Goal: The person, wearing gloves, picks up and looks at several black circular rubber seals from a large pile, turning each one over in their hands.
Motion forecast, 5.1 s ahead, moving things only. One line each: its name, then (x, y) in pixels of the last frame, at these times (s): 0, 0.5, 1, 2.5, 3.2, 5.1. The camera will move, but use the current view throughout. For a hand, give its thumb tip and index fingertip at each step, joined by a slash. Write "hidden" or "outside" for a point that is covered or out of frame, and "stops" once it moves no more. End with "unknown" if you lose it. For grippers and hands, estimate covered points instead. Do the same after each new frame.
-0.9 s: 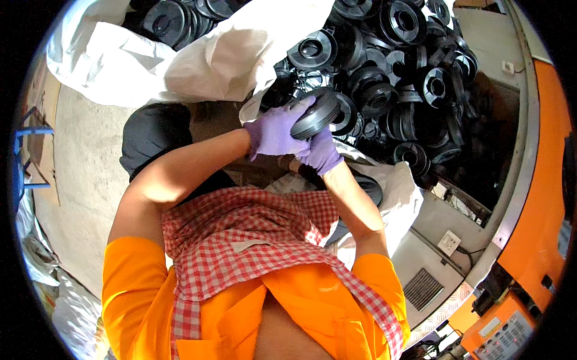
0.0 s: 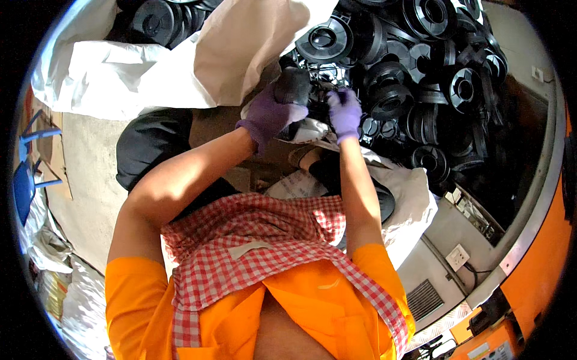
black round wheel-like seal: (292, 94) (291, 87) (322, 84) (327, 104) outside outside
black round wheel-like seal: (324, 40) (324, 40) (324, 40) (324, 40) (324, 39) (288, 74)
left hand: (301, 108)/(294, 88) (302, 104)/(295, 89) (318, 122)/(322, 105) (310, 139)/(314, 95) (271, 32)/outside (300, 100)/(289, 77)
right hand: (325, 92)/(329, 94) (342, 105)/(339, 95) (314, 111)/(338, 86) (330, 108)/(307, 108) (334, 44)/(350, 30) (338, 84)/(352, 77)

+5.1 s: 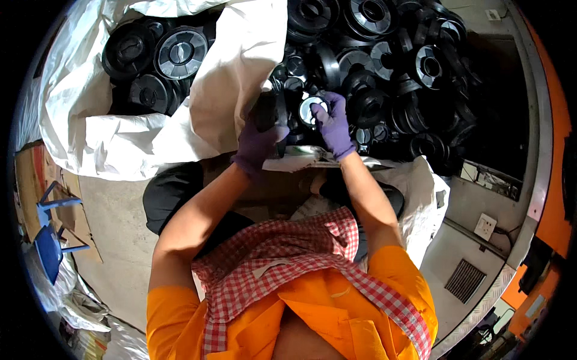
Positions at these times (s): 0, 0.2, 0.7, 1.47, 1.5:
black round wheel-like seal: (270, 112) (284, 133) (281, 154) (292, 134) (291, 136)
small glossy round cap: (313, 111) (296, 125) hidden hidden hidden
left hand: (285, 131)/(272, 114) (296, 142)/(300, 115) (295, 167)/(305, 152) (300, 163)/(300, 136) (301, 164)/(299, 133)
right hand: (314, 107)/(324, 97) (300, 118)/(304, 114) (296, 168)/(294, 145) (296, 144)/(300, 129) (297, 138)/(300, 126)

